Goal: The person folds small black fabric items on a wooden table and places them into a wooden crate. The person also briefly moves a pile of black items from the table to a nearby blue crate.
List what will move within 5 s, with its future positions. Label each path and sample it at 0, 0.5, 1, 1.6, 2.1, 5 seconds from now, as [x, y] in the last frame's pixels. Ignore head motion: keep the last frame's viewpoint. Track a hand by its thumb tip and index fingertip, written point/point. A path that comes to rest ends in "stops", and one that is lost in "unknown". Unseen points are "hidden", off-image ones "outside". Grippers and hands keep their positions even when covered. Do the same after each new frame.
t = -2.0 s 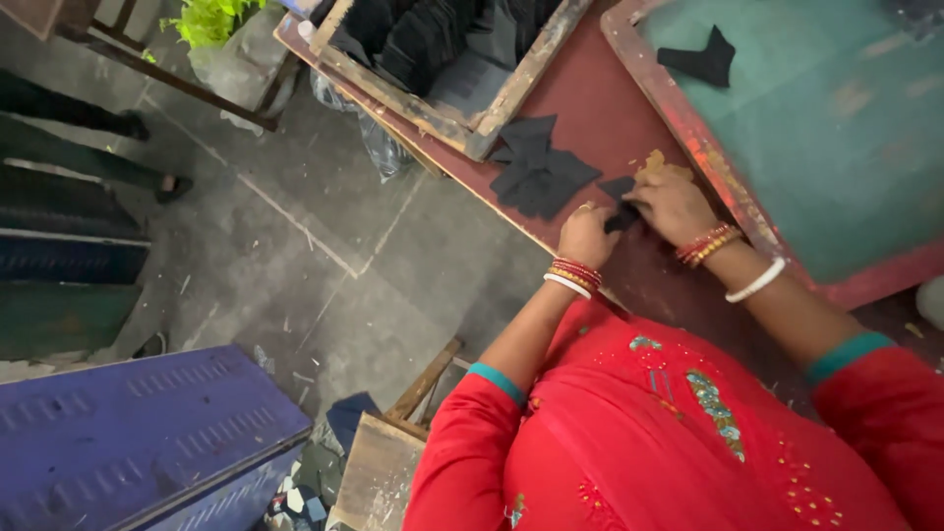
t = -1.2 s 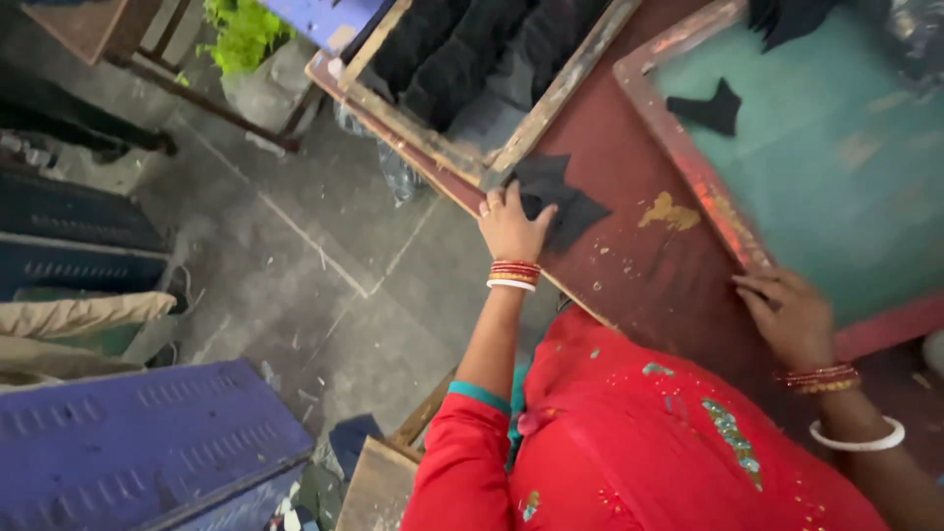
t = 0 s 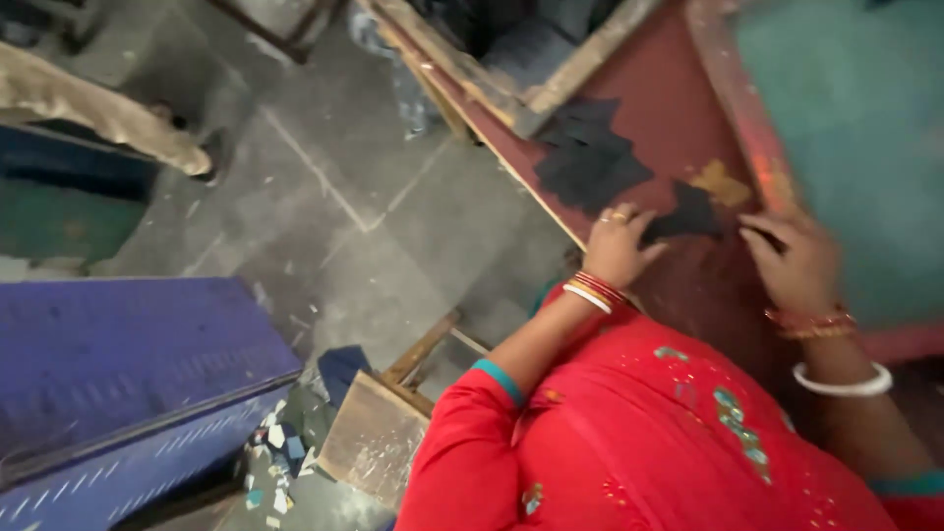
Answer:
left hand: [667, 249]/[652, 210] [657, 242]/[656, 225] [652, 236]/[651, 222] [764, 481]/[842, 506] unknown
right hand: [746, 231]/[749, 222] [686, 223]/[677, 211] [753, 268]/[752, 256] [779, 284]/[783, 271] [788, 280]/[794, 268] unknown

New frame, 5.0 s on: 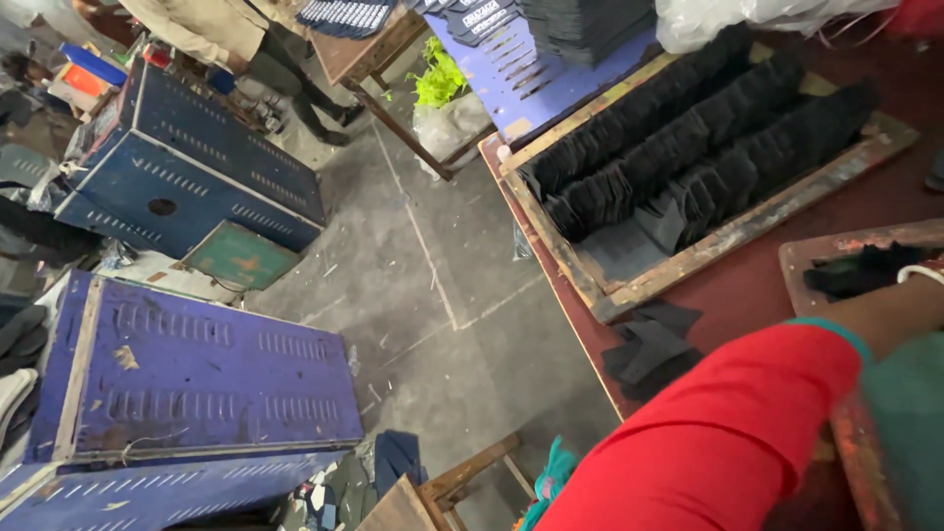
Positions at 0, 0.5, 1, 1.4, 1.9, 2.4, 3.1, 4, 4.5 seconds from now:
bunch of black fabric pieces: hidden hidden [794, 459] [773, 499] [755, 470] [760, 474] [755, 475] [794, 527] hidden

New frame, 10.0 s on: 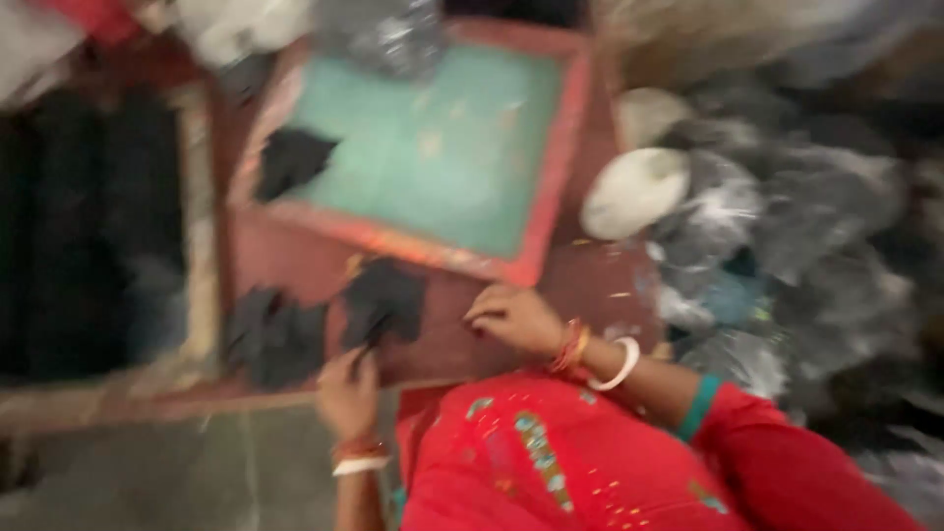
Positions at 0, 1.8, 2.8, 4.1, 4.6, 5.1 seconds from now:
bunch of black fabric pieces: [383, 301] [373, 282] [355, 309] [347, 309] [369, 306] [360, 319]
left hand: [364, 360]/[356, 355] [401, 305]/[389, 290] [380, 344]/[363, 332] [299, 353]/[270, 351] [391, 328]/[375, 313] [401, 344]/[385, 330]

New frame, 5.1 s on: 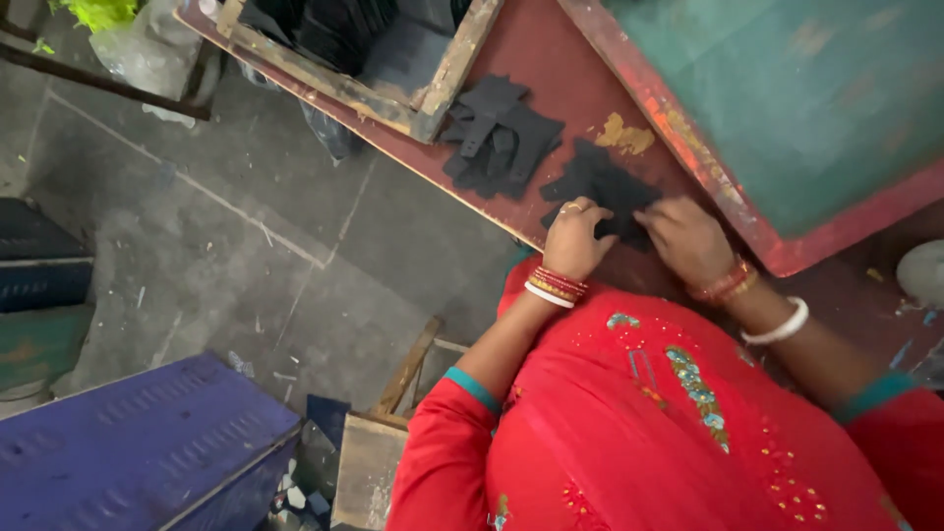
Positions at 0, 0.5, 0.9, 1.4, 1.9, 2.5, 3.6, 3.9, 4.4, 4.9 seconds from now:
left hand: [613, 239]/[609, 216] [546, 191]/[530, 173] [616, 249]/[608, 224] [614, 248]/[604, 225] [576, 212]/[565, 198] [609, 248]/[602, 228] [606, 250]/[599, 226] [566, 210]/[551, 190] [600, 238]/[592, 211] [611, 241]/[601, 220]
right hand: [646, 225]/[642, 217] [701, 224]/[699, 217] [667, 224]/[663, 217] [672, 255]/[658, 244] [676, 227]/[672, 217] [655, 257]/[639, 245] [635, 245]/[618, 234] [668, 248]/[662, 238] [653, 217]/[648, 209] [663, 241]/[652, 233]

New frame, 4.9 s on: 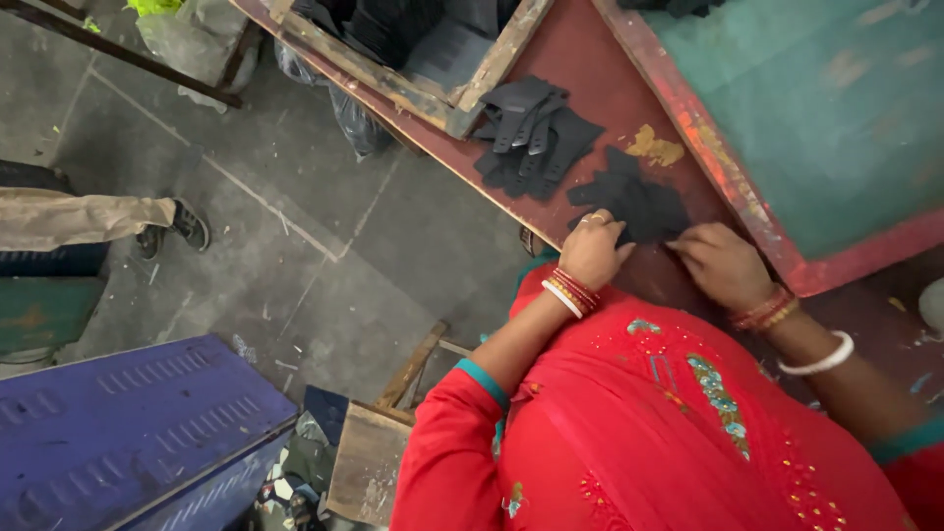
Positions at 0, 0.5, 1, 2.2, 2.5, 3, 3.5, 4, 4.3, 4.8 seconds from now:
bunch of black fabric pieces: [630, 201] [625, 208] [618, 194] [613, 191] [619, 193] [619, 192] [621, 201] hidden hidden hidden
black fabric piece: hidden hidden hidden hidden hidden hidden hidden [628, 186] [624, 193] [537, 105]
left hand: [632, 249]/[624, 227] [584, 199]/[553, 172] [633, 251]/[623, 233] [631, 251]/[619, 236] [612, 232]/[599, 213] [621, 244]/[616, 210] [614, 240]/[606, 213] [615, 215]/[601, 200] [614, 220]/[606, 203] [562, 125]/[516, 86]
right hand: [684, 252]/[674, 243] [696, 235]/[692, 225] [654, 228]/[647, 217] [649, 235]/[637, 225] [698, 248]/[691, 239] [664, 239]/[654, 230] [677, 250]/[666, 241] [652, 213]/[645, 204] [636, 213]/[625, 203] [700, 231]/[698, 223]

